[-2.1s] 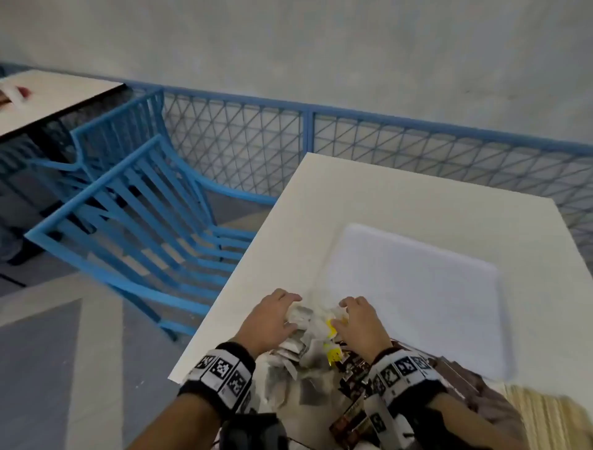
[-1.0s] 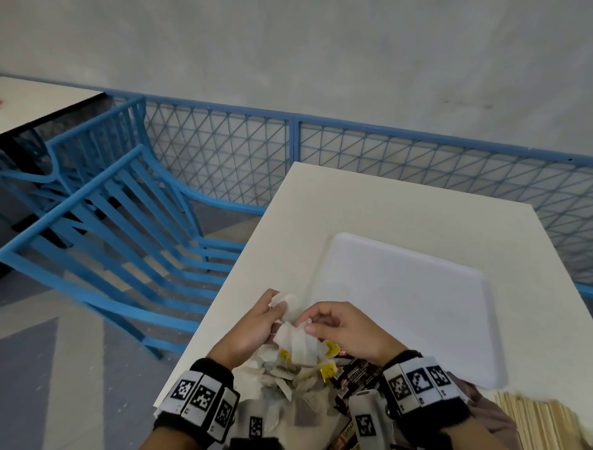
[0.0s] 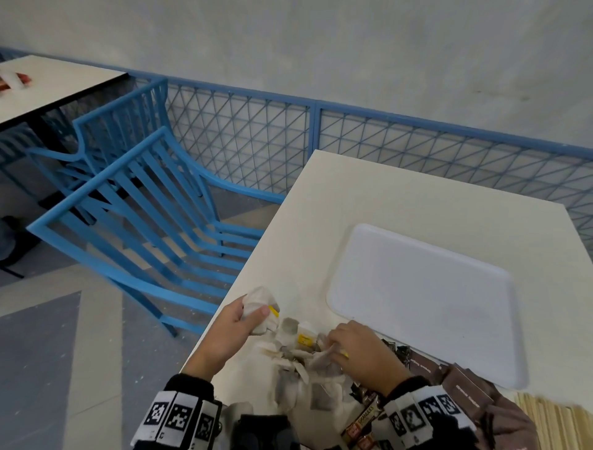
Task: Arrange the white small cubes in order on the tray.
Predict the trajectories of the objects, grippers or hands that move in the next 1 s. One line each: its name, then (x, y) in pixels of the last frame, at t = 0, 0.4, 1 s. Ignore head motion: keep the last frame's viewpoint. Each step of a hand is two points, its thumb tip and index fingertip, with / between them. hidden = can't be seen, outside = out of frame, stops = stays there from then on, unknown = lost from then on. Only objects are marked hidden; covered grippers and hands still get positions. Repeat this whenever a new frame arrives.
bunch of white tea bags: (260, 309) (294, 316) (254, 316)
left hand: (267, 306)/(273, 302) (297, 311)/(309, 313) (266, 321)/(268, 313)
right hand: (328, 345)/(324, 343) (306, 340)/(301, 337) (284, 362)/(294, 339)

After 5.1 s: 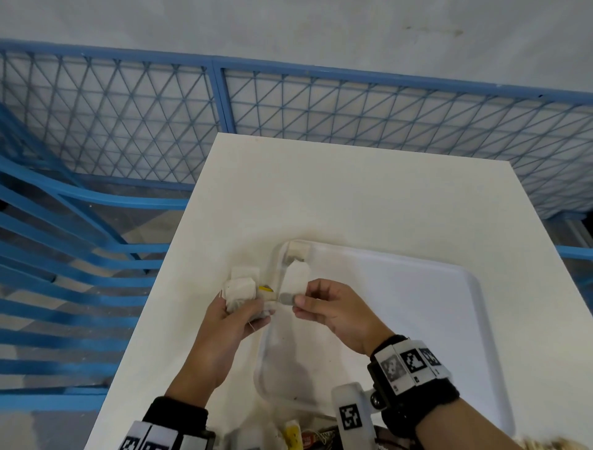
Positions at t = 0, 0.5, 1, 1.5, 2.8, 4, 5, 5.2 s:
bunch of white tea bags: (246, 290) (245, 292) (245, 290) (247, 291) (244, 293) (220, 304) (237, 307) (237, 310)
white tea bag: (294, 282) (320, 254) (315, 249) (315, 247) (308, 257) stops
white tea bag with yellow tag: hidden hidden hidden hidden (283, 311) (290, 263) (286, 266) (286, 266)
left hand: (261, 299)/(265, 286) (259, 301)/(263, 287) (257, 298)/(260, 285) (261, 300)/(262, 286) (272, 301)/(265, 285) (252, 315)/(243, 296) (255, 306)/(257, 296) (255, 313)/(259, 303)
right hand: (297, 300)/(303, 299) (319, 265)/(334, 259) (313, 261)/(314, 251) (310, 286)/(287, 277) (277, 321)/(280, 284) (295, 262)/(301, 266) (280, 303)/(277, 301) (290, 303)/(288, 302)

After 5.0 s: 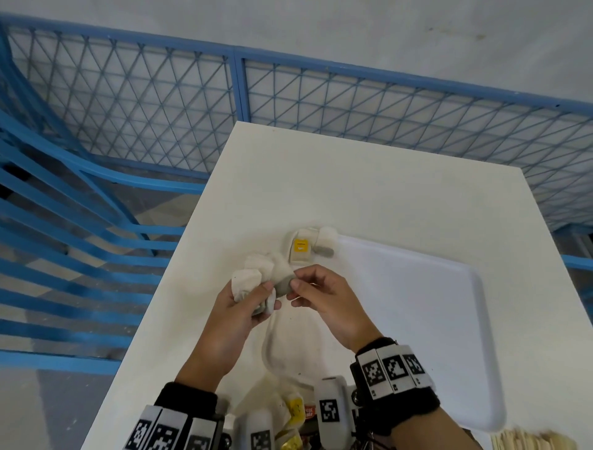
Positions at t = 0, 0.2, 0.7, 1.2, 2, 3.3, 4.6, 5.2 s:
bunch of white tea bags: (253, 282) (252, 285) (254, 283) (246, 280) (239, 284) (217, 291) (223, 304) (224, 302)
white tea bag: (281, 275) (288, 276) (302, 289) (290, 303) (323, 249) stops
white tea bag: hidden hidden hidden hidden hidden (264, 287) (297, 264) (296, 259)
left hand: (270, 283)/(272, 274) (269, 289)/(273, 280) (279, 290)/(275, 279) (270, 289)/(268, 271) (261, 290)/(262, 278) (237, 292)/(236, 287) (242, 305)/(241, 296) (243, 300)/(243, 292)
right hand: (293, 283)/(290, 280) (302, 283)/(301, 282) (298, 298)/(311, 298) (299, 307)/(297, 296) (326, 258)/(338, 251) (288, 284)/(290, 284) (304, 258)/(305, 240) (302, 268)/(300, 268)

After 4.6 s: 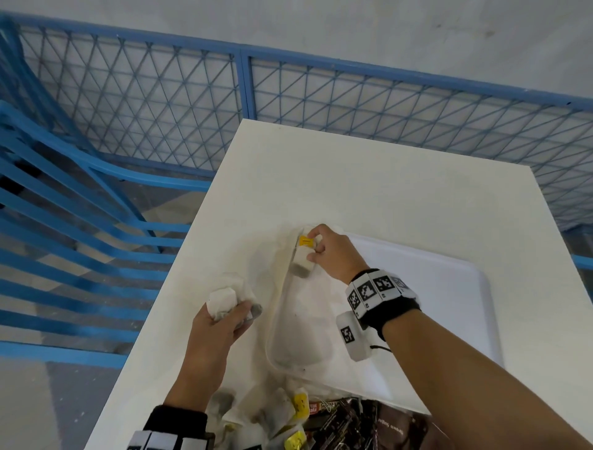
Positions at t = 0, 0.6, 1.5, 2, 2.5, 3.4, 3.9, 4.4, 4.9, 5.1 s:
bunch of white tea bags: (229, 299) (230, 297) (243, 285) (240, 293) (236, 293) (248, 290) (255, 292) (248, 292) (245, 300) (245, 299)
white tea bag: (302, 261) (301, 255) (305, 249) stops
white tea bag: hidden hidden (266, 286) (308, 269) (326, 256) stops
white tea bag with yellow tag: hidden hidden hidden hidden hidden (275, 294) (286, 287) (291, 282) (302, 262) (301, 261)
left hand: (248, 300)/(246, 291) (248, 296)/(248, 288) (259, 285)/(263, 273) (259, 297)/(257, 287) (258, 293)/(255, 282) (268, 291)/(272, 283) (276, 283)/(280, 283) (270, 290)/(271, 283) (253, 291)/(262, 282) (254, 294)/(263, 284)
right hand: (309, 254)/(310, 237) (307, 265)/(305, 265) (274, 287)/(271, 286) (313, 282)/(314, 280) (331, 264)/(341, 260) (273, 297)/(276, 293) (287, 308)/(285, 296) (298, 292)/(298, 289) (306, 268)/(316, 267) (305, 267)/(314, 268)

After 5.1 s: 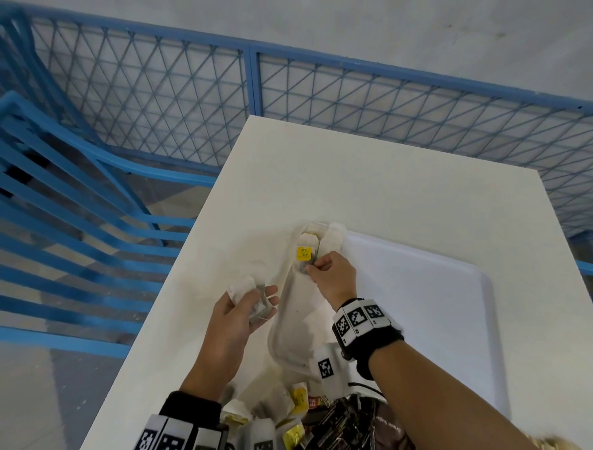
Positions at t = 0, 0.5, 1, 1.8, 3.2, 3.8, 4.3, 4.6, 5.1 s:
bunch of white tea bags: (248, 293) (261, 291) (281, 298) (257, 298) hidden hidden hidden hidden hidden
white tea bag: hidden hidden (286, 292) (318, 275) (326, 258) stops
white tea bag: hidden hidden hidden hidden (294, 285) (326, 277) stops
white tea bag: hidden hidden hidden hidden (271, 311) (302, 276) stops
left hand: (257, 288)/(266, 279) (270, 284)/(281, 282) (297, 304)/(296, 291) (261, 300)/(267, 295) (272, 301)/(280, 293) (296, 279)/(293, 271) (298, 276)/(292, 268) (298, 275)/(289, 263) (246, 311)/(245, 307)
right hand: (307, 264)/(317, 265) (288, 272)/(292, 284) (292, 293)/(295, 295) (320, 287)/(324, 282) (292, 287)/(290, 285) (331, 289)/(335, 282) (326, 283)/(338, 275) (326, 280)/(338, 273) (317, 318)/(320, 317)

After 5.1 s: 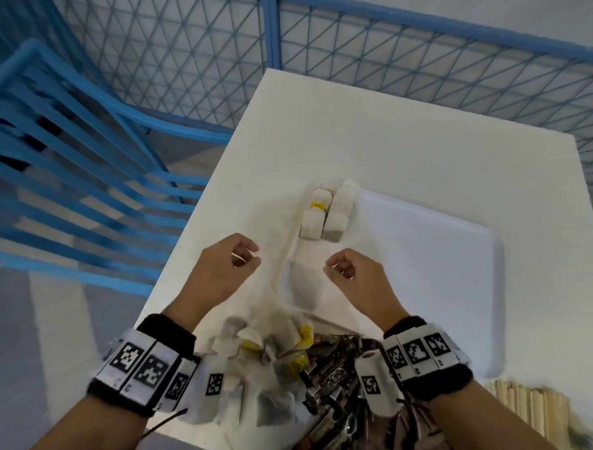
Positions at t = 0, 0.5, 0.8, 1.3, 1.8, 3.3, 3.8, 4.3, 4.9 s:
crumpled white tea bag with yellow tag: hidden (293, 333) (289, 330) (274, 343) (297, 347) (320, 370) (332, 364) (338, 367) (338, 361)
crumpled white tea bag: hidden (248, 342) (241, 331) (259, 330) (202, 376) (203, 365) stops
grayish tea bag with yellow tag: hidden (226, 411) (226, 411) (226, 411) (226, 411) (239, 400) (255, 413) (286, 401) (268, 419)
left hand: (260, 254)/(258, 250) (257, 351)/(261, 330) (249, 331)/(245, 328) (269, 332)/(273, 336) (238, 395)/(231, 364) outside/(224, 436) (251, 414)/(250, 416) (286, 418)/(286, 388) (261, 406)/(265, 398)
right hand: (326, 266)/(328, 265) (280, 329)/(297, 313) (293, 323)/(289, 308) (271, 349)/(262, 353) (304, 330)/(296, 328) (326, 356)/(317, 356) (340, 349)/(333, 353) (346, 350)/(341, 353) (346, 346)/(340, 347)

